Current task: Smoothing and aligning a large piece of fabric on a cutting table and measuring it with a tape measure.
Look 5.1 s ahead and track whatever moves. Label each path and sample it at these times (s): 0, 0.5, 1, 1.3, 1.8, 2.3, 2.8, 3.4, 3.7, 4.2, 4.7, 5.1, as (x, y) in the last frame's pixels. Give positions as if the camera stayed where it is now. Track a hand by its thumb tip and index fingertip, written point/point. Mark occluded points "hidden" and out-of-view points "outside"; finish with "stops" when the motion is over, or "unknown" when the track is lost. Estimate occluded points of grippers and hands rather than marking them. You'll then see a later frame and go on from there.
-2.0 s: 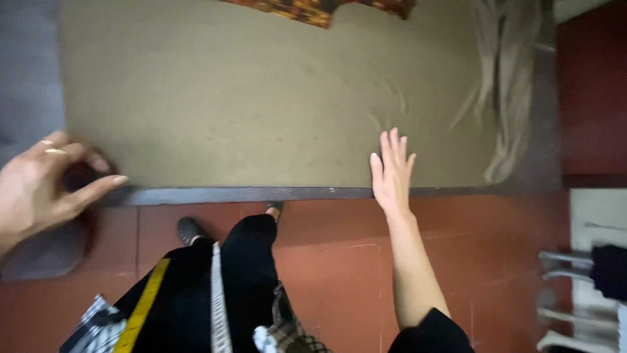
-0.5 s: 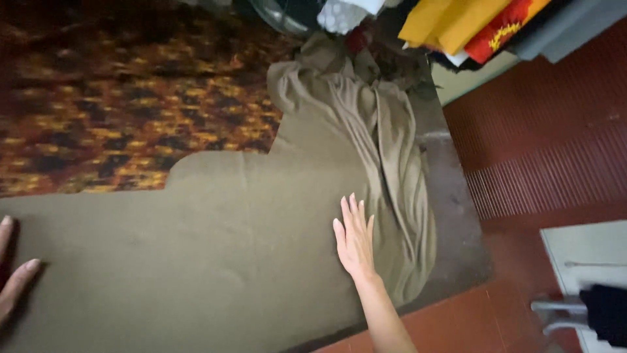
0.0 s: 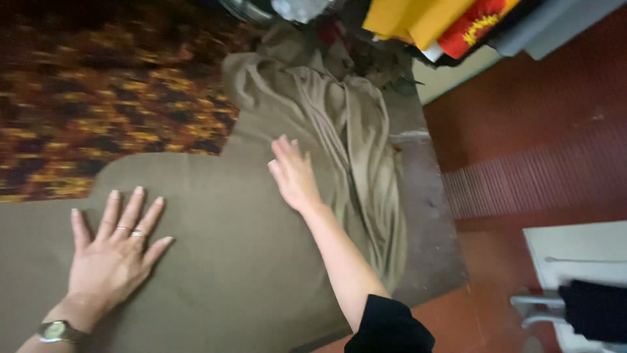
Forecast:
olive-brown fabric: (211, 240) (223, 236) (245, 219) (245, 222) (246, 221) (252, 232) (240, 228) (235, 225) (235, 231) (242, 227) (243, 222) (239, 225)
left hand: (169, 245)/(162, 200) (170, 237)/(155, 194) (266, 273)/(262, 239) (281, 278)/(278, 251) (282, 280)/(278, 267) (284, 279)/(283, 264) (298, 286)/(292, 254) (287, 278)/(278, 254) (281, 280)/(271, 273) (278, 275)/(270, 272) (275, 274)/(267, 268) (277, 266)/(264, 264)
right hand: (275, 167)/(276, 147) (433, 240)/(430, 235) (396, 210)/(402, 220) (403, 206)/(404, 213) (420, 228)/(423, 241) (420, 236)/(423, 239) (307, 255)/(307, 226) (374, 221)/(379, 220) (372, 238)/(381, 238) (375, 239)/(382, 238) (376, 241)/(383, 240) (380, 235)/(381, 236)

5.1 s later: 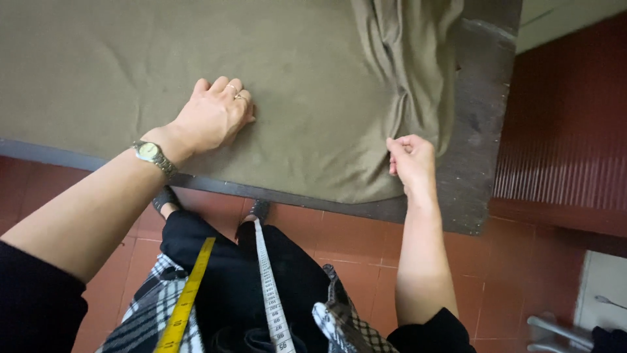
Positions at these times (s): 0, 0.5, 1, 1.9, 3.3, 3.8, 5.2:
olive-brown fabric: (230, 69) (231, 74) (238, 81) (217, 72) (222, 62) (221, 72) (234, 63)
left hand: (251, 117)/(238, 110) (252, 114)/(239, 108) (254, 151)/(247, 141) (204, 130)/(215, 137) (241, 144)/(230, 94) (255, 166)/(250, 113) outside
right hand: (390, 140)/(391, 146) (389, 141)/(390, 147) (341, 191)/(342, 182) (342, 199)/(342, 195) (292, 145)/(295, 112) (328, 108)/(337, 78) (348, 67)/(366, 45)

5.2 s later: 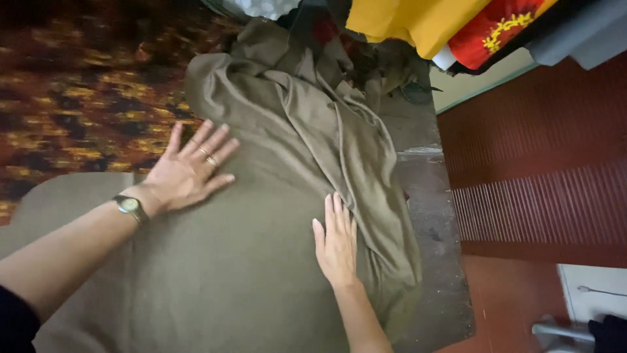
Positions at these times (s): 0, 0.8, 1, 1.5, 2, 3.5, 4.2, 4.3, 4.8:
olive-brown fabric: (206, 260) (208, 254) (208, 256) (206, 262) (204, 259) (225, 304) (220, 307) (222, 311) (225, 309)
left hand: (236, 186)/(242, 146) (199, 262)/(212, 216) (140, 233)/(144, 182) (134, 250)/(137, 201) (167, 322)/(162, 271) outside outside outside outside
right hand: (311, 223)/(321, 197) (292, 214)/(298, 184) (305, 213)/(312, 186) (300, 235)/(305, 205) (305, 274)/(309, 244) outside stops

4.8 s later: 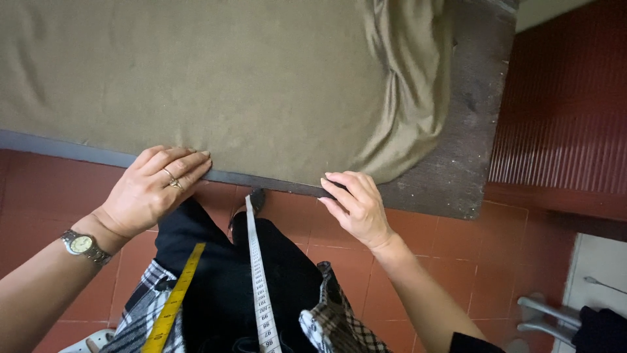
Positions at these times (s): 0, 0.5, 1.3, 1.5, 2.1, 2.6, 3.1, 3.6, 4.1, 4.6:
olive-brown fabric: (216, 74) (219, 78) (228, 65) (226, 69) (227, 74) (223, 78) (219, 77) (205, 70) (207, 50) (226, 40)
left hand: (202, 181)/(211, 164) (197, 182)/(212, 173) (192, 187)/(209, 175) (196, 185)/(211, 175) (199, 185)/(211, 174) (198, 128)/(183, 69) (203, 189)/(211, 169) (179, 184)/(193, 175) (96, 152)/(101, 141) (138, 121)/(143, 116)
right hand: (322, 195)/(324, 182) (323, 194)/(325, 193) (434, 97)/(450, 100) (430, 105)/(444, 122) (424, 126)/(437, 109) (345, 145)/(360, 115) (313, 196)/(316, 188) (317, 199)/(313, 195) (321, 193)/(320, 185) (275, 155)/(268, 149)

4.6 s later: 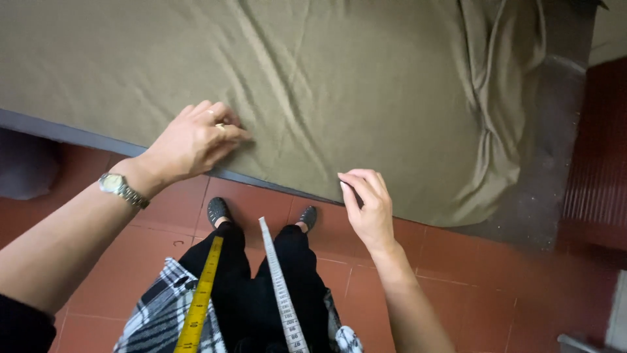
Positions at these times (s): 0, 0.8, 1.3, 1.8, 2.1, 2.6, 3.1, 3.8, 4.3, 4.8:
olive-brown fabric: (318, 83) (359, 73) (364, 75) (361, 79) (360, 78) (365, 79) (363, 75) (363, 76) (365, 81) (361, 83)
left hand: (238, 144)/(242, 140) (246, 161)/(249, 140) (246, 137)/(255, 130) (247, 132)/(266, 122) (248, 130)/(270, 117) (246, 134)/(264, 128) (228, 172)/(246, 124) (237, 155)/(245, 104) (218, 170)/(221, 115) (216, 162)/(217, 121)
right hand: (346, 183)/(341, 178) (332, 192)/(335, 170) (332, 194)/(335, 173) (332, 194)/(334, 173) (332, 193)/(334, 173) (334, 193)/(335, 176) (313, 192)/(316, 150) (304, 182)/(319, 139) (314, 195)/(319, 148) (315, 190)/(319, 153)

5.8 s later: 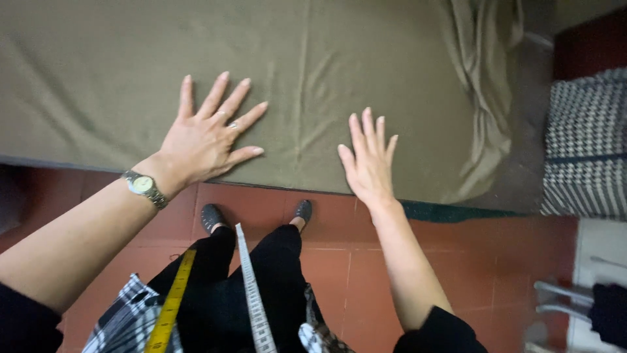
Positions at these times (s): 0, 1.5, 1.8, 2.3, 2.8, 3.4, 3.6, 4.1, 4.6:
olive-brown fabric: (299, 78) (328, 97) (328, 99) (330, 97) (328, 99) (319, 98) (317, 97) (317, 93) (306, 78)
left hand: (260, 153)/(265, 104) (303, 192)/(310, 188) (305, 189)/(311, 188) (305, 188)/(309, 189) (306, 187)/(311, 188) (310, 191)/(312, 190) (311, 191)/(313, 189) (311, 193)/(312, 190) (298, 196)/(306, 184)
right hand: (342, 147)/(354, 116) (435, 205)/(435, 199) (436, 205)/(437, 198) (431, 203)/(436, 194) (406, 201)/(408, 195) (364, 197)/(360, 192) (364, 197)/(360, 191) (343, 193)/(341, 189) (335, 194)/(339, 185)

